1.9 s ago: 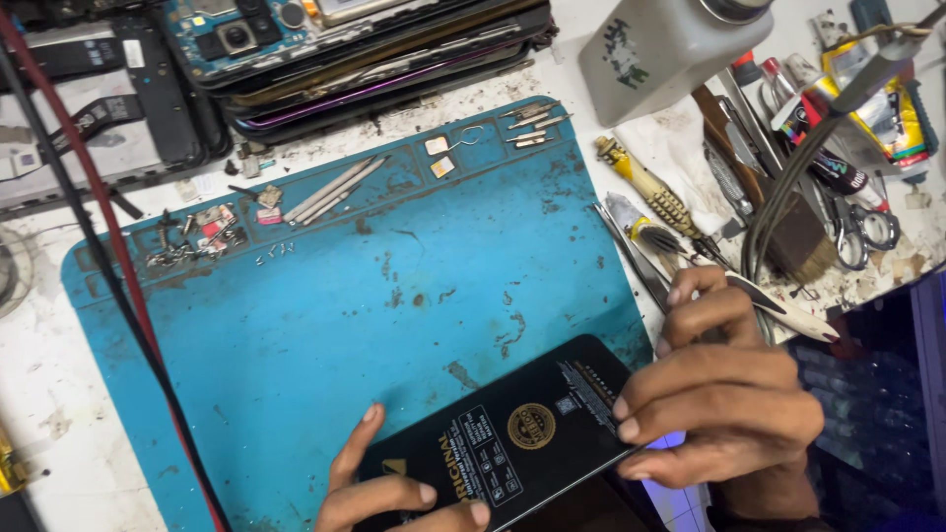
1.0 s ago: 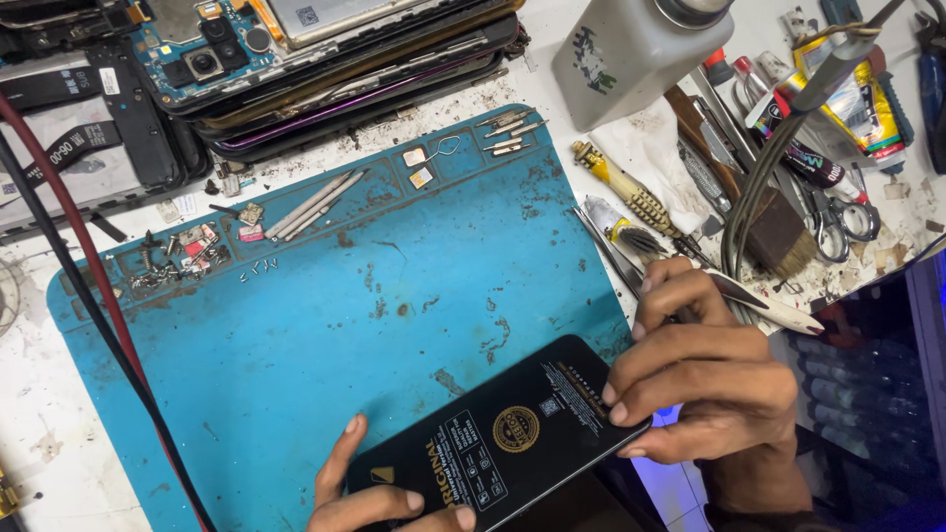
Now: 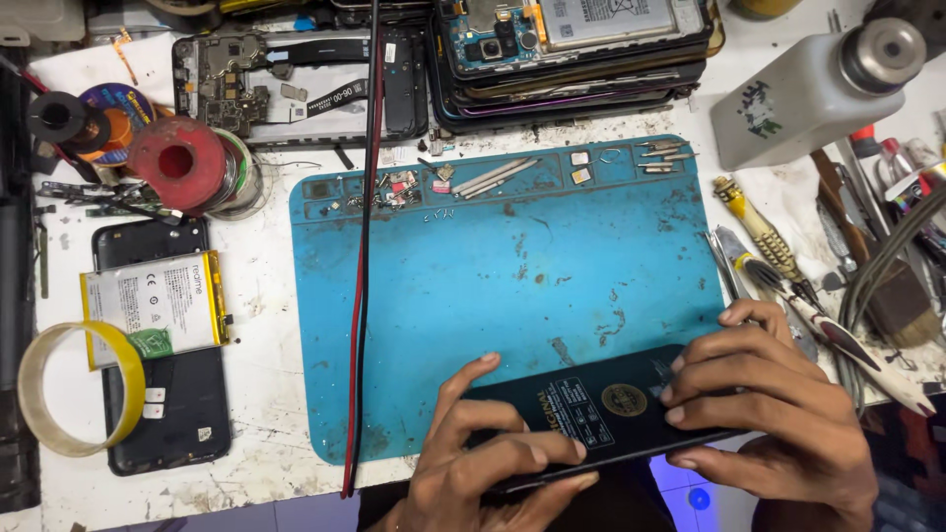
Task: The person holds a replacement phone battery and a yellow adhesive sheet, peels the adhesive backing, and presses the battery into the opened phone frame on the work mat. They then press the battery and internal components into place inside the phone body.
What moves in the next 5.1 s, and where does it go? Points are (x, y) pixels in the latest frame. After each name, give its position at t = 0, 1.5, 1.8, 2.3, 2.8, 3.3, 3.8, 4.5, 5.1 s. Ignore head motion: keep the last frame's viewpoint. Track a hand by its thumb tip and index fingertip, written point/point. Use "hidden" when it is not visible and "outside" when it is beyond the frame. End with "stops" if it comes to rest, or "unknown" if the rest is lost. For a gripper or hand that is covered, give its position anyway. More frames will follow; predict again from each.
black phone with open back: (594, 414) (571, 408) (568, 406) (677, 436) (606, 383) (535, 413) (537, 415) (537, 419) (552, 402)
left hand: (581, 477)/(528, 443) (539, 485)/(533, 456) (554, 482)/(535, 440) (554, 442)/(540, 414) (524, 420)/(513, 396) (528, 486)/(539, 469) (544, 492)/(548, 472) (538, 471)/(547, 480) (515, 488)/(467, 474)
right hand: (671, 458)/(682, 409) (623, 454)/(639, 426) (605, 432)/(586, 395) (649, 444)/(645, 398) (667, 437)/(677, 329) (638, 465)/(655, 422) (646, 464)/(660, 443) (614, 472)/(630, 460) (642, 460)/(653, 413)

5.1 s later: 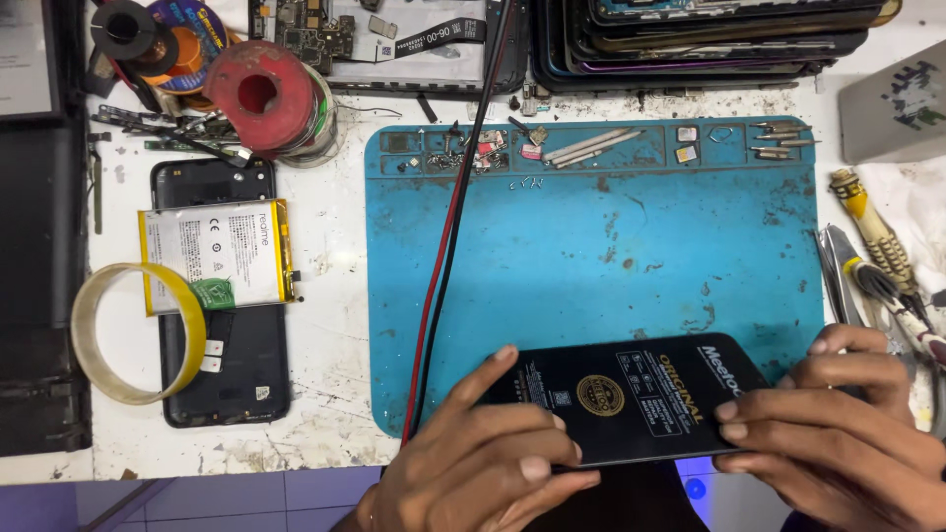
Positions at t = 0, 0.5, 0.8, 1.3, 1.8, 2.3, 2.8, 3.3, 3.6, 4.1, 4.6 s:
black phone with open back: (627, 396) (623, 396) (630, 393) (628, 392) (617, 394) (615, 389) (624, 387) (625, 384) (628, 380) (640, 396) (707, 334)
left hand: (583, 481)/(540, 464) (576, 485)/(565, 466) (548, 473)/(524, 436) (538, 468)/(529, 451) (562, 465)/(540, 416) (545, 451)/(487, 406) (550, 431)/(486, 379) (545, 422)/(489, 348) (543, 412)/(488, 330) (516, 404)/(419, 305) (564, 427)/(523, 326)
right hand: (719, 466)/(737, 419) (626, 466)/(639, 436) (638, 460)/(642, 427) (632, 455)/(635, 431) (634, 459)/(661, 412) (667, 448)/(687, 408) (677, 411)/(711, 369) (683, 391)/(717, 344) (684, 385)/(721, 334) (709, 430)/(884, 255) (737, 373)/(838, 257)

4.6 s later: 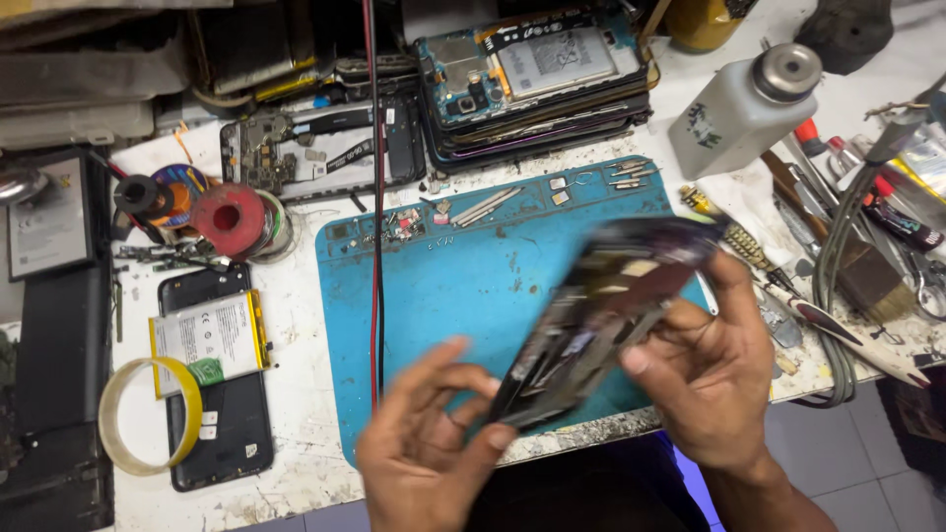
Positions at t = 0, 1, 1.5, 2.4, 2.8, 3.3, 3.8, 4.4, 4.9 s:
black phone with open back: (603, 322) (565, 312) (551, 308) (551, 341) (542, 338) (539, 337) (541, 333) (543, 330) (553, 341)
left hand: (507, 427)/(462, 348) (353, 469)/(399, 267) (403, 373)/(418, 266) (480, 438)/(467, 300) (490, 430)/(479, 322) (474, 394)/(480, 354) (470, 391)/(489, 354) (475, 382)/(493, 352) (515, 406)/(510, 376)
right hand: (634, 349)/(685, 240) (649, 387)/(697, 197) (633, 341)/(580, 173) (571, 389)/(546, 352) (574, 383)/(546, 347) (581, 378)/(548, 344) (547, 355)/(532, 340) (596, 349)/(567, 319) (607, 344)/(542, 298)

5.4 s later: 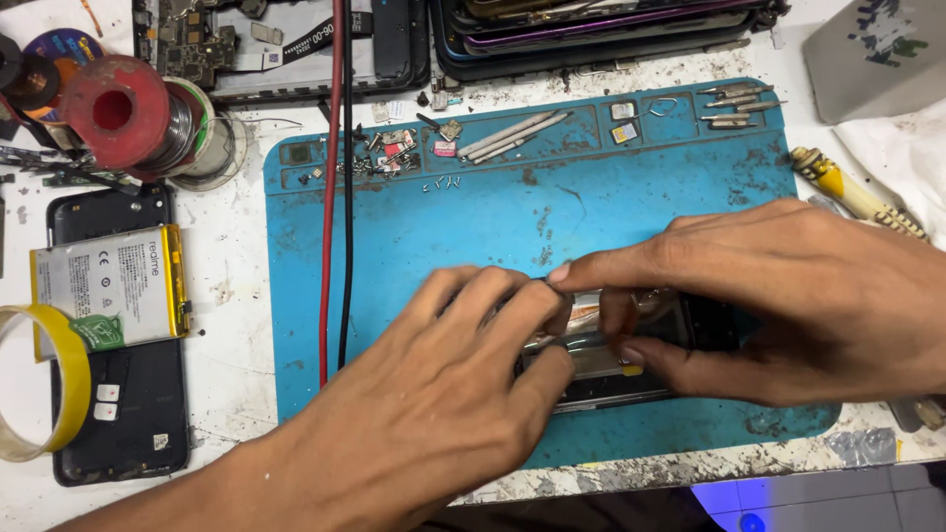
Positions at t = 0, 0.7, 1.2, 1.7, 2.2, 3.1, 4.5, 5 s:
black phone with open back: (594, 349) (563, 329) (567, 333) (566, 334) (576, 336) (593, 342) stops
left hand: (515, 408)/(526, 367) (517, 332)/(512, 310) (514, 356)/(517, 302) (512, 352)/(508, 306) (508, 337)/(500, 310) (504, 336)/(500, 312) (509, 367)/(516, 316) (487, 394)/(464, 360)
right hand: (650, 360)/(569, 275) (597, 393)/(557, 345) (573, 399)/(539, 367) (588, 407)/(533, 364) (611, 412)/(570, 376) (627, 400)/(607, 398) (613, 398)/(603, 408) (643, 417)/(615, 419)

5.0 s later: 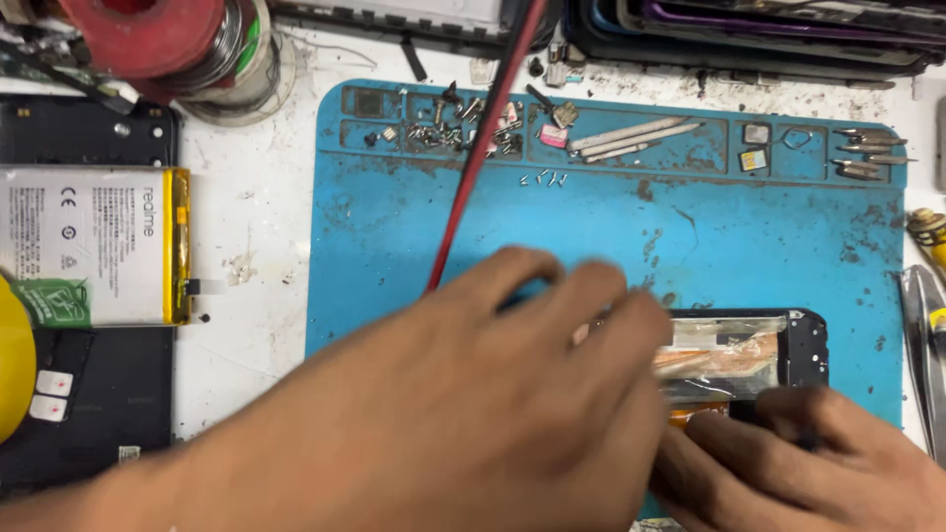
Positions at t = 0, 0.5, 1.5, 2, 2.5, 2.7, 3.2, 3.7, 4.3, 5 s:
black phone with open back: (662, 387) (650, 393) (651, 395) (651, 397) (651, 395) (651, 395) (646, 399) (649, 398) stops
left hand: (564, 446)/(539, 401) (507, 454)/(554, 391) (550, 485)/(554, 448) (549, 472)/(564, 441) (566, 464)/(575, 449) (578, 470)/(592, 451) (574, 445)/(597, 441) (574, 459)/(586, 439) (559, 485)/(560, 427) (528, 460)/(531, 434)
right hand: (677, 463)/(656, 465) (727, 428)/(684, 374) (753, 479)/(664, 429) (718, 475)/(655, 433) (689, 458)/(659, 436) (691, 472)/(648, 435) (735, 483)/(703, 446) (702, 476)/(664, 441) (701, 508)/(642, 436) (702, 524)/(631, 438)

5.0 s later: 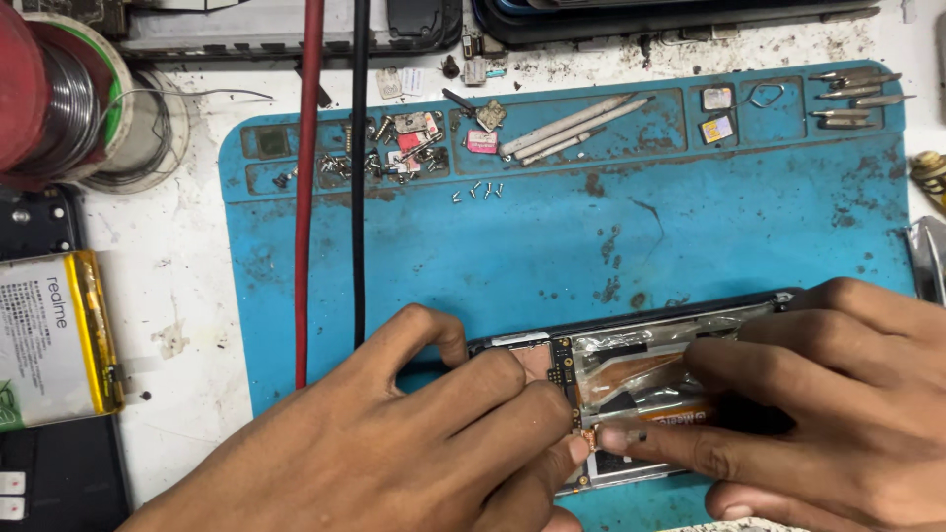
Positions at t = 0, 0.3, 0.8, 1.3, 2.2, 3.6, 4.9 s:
black phone with open back: (645, 396) (644, 395) (639, 397) (641, 399) (633, 394) (625, 404) (630, 403)
left hand: (514, 483)/(518, 452) (519, 488)/(521, 451) (549, 530)/(523, 450) (524, 512)/(521, 446) (487, 501)/(518, 470) (502, 529)/(546, 462) outside
right hand: (710, 528)/(626, 442) (694, 515)/(631, 439) (716, 517)/(627, 441) (659, 512)/(607, 451) (683, 480)/(605, 464) (699, 420)/(647, 352) (676, 522)/(635, 458)

